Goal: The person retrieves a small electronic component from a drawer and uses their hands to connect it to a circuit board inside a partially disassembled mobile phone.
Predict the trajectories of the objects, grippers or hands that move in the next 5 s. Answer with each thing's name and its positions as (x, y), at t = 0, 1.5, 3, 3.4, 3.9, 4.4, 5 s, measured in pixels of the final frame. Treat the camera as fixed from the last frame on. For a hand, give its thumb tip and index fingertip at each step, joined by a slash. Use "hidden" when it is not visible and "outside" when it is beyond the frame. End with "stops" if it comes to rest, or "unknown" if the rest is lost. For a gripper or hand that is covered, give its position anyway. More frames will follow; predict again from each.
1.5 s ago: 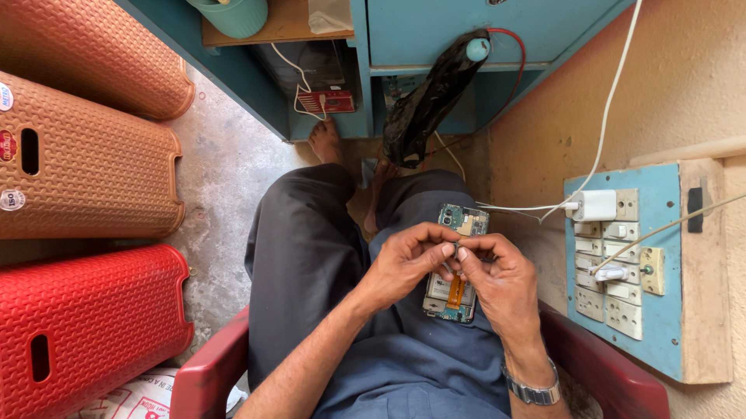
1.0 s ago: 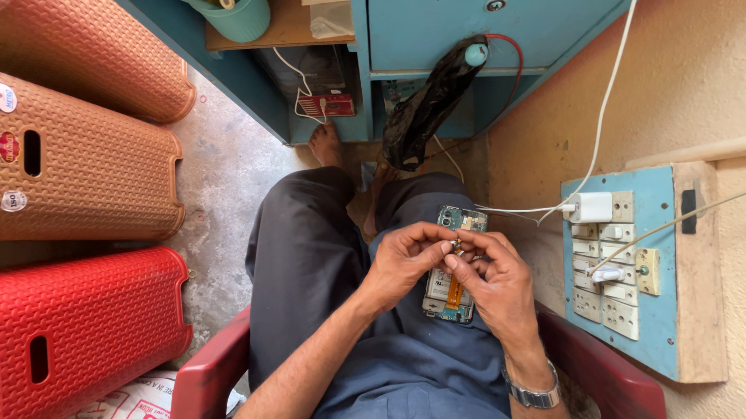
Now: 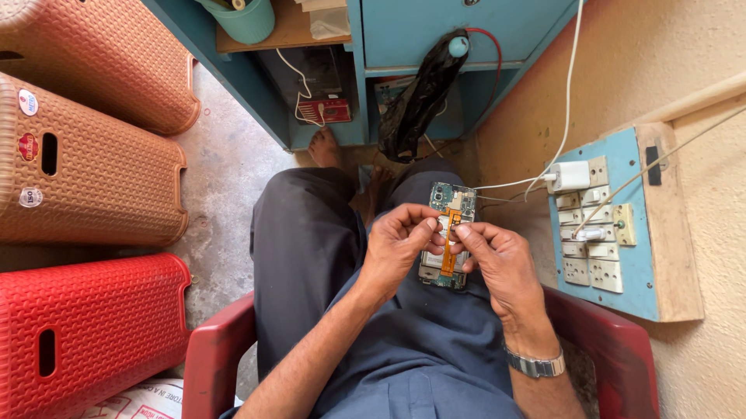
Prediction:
small camera module with flex connector: (450, 229) (444, 224) (428, 205) hidden hidden hidden hidden
left hand: (432, 220)/(438, 216) (429, 222)/(439, 216) (419, 204)/(430, 204) (423, 221)/(429, 222) (427, 229)/(435, 229) stops
right hand: (463, 231)/(454, 233) (455, 230)/(458, 223) (459, 229)/(462, 219) (455, 208)/(461, 204) (440, 203)/(448, 199) (449, 200)/(450, 184) (449, 204)/(450, 184)

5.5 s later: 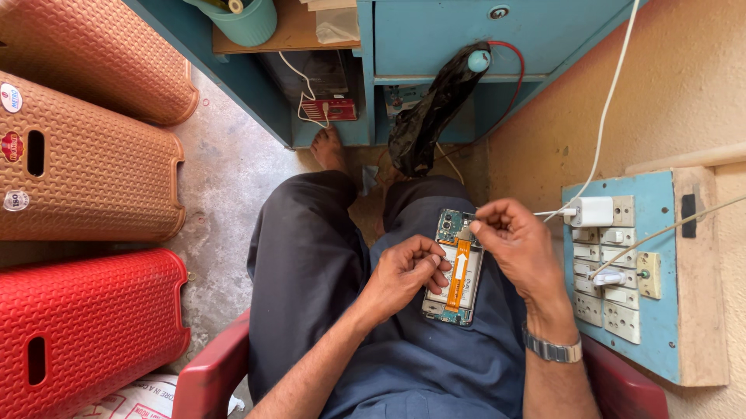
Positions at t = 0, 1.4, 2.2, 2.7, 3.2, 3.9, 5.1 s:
left hand: (435, 256)/(443, 256) (431, 245)/(437, 240) (438, 251)/(445, 247) (437, 252)/(443, 247) (438, 252)/(444, 247) (440, 251)/(446, 243) (445, 239)/(444, 222)
right hand: (473, 223)/(474, 214) (471, 229)/(472, 207) (461, 234)/(464, 212) (457, 237)/(460, 211) (458, 234)/(461, 215) (469, 244)/(470, 228) (470, 245)/(472, 230)

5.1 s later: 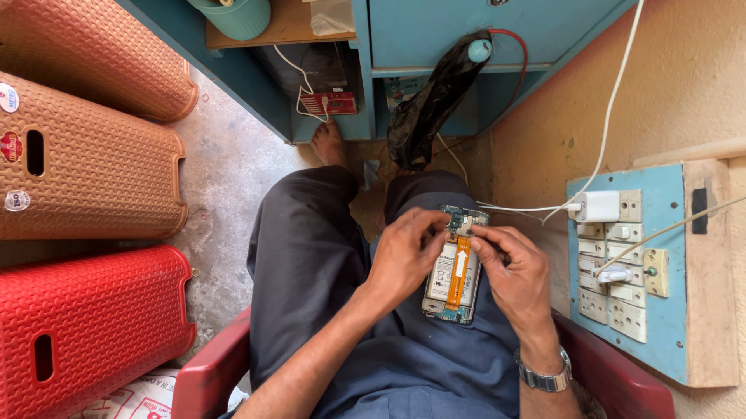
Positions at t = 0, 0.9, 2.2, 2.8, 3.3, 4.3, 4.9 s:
tiny black and silver phone component: hidden hidden hidden outside outside (467, 233) (480, 231)
left hand: (447, 236)/(446, 217) (459, 226)/(449, 216) (438, 238)/(443, 226) (447, 235)/(449, 236) (453, 244)/(454, 248) (444, 258)/(439, 257) (433, 249)/(435, 240)
right hand: (473, 241)/(474, 226) (481, 240)/(478, 231) (485, 237)/(480, 241) (466, 233)/(461, 225) outside (476, 243)/(470, 232) (494, 233)/(482, 222)

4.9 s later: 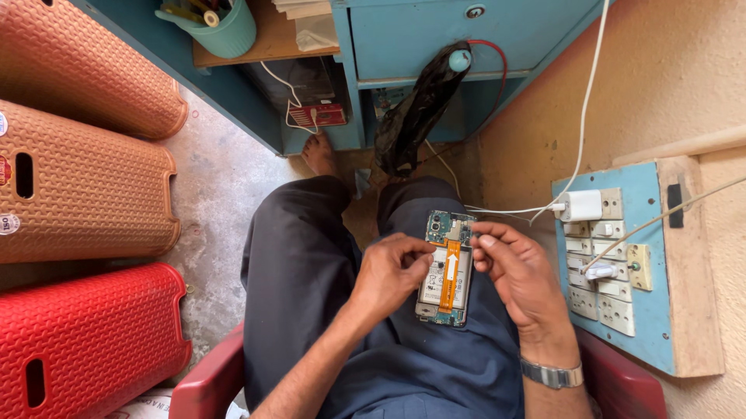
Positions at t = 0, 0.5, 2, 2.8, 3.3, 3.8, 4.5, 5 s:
tiny black and silver phone component: (473, 236) hidden (441, 248) (444, 251) (446, 255) (446, 258) stops
left hand: (427, 257)/(429, 248) (423, 250)/(427, 241) (434, 256)/(436, 235) (436, 257)/(441, 237) (437, 260)/(447, 239) (438, 261)/(449, 237) (436, 263)/(450, 244) (435, 262)/(451, 231)
right hand: (486, 238)/(474, 228) (454, 268)/(451, 253) (449, 256)/(446, 237) (453, 255)/(451, 230) (462, 255)/(449, 242) (462, 254)/(454, 248) (459, 260)/(451, 256) (467, 252)/(454, 257)

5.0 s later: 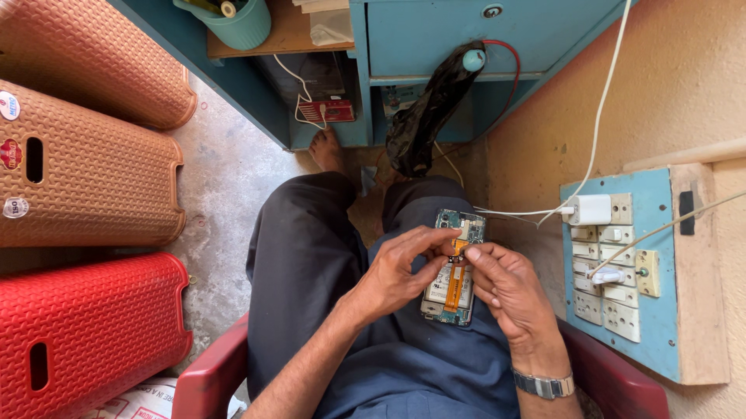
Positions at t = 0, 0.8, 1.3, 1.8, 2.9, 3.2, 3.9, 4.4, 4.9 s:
left hand: (442, 259)/(460, 228) (445, 260)/(456, 229) (444, 257)/(454, 233) (443, 257)/(453, 236) (445, 251)/(451, 239) (445, 253)/(448, 247) (445, 249)/(448, 249) stops
right hand: (474, 250)/(461, 255) (468, 254)/(455, 259) (457, 264)/(452, 255) (457, 259)/(451, 248) (457, 258)/(450, 247) (459, 256)/(452, 245) (456, 257)/(453, 243) stops

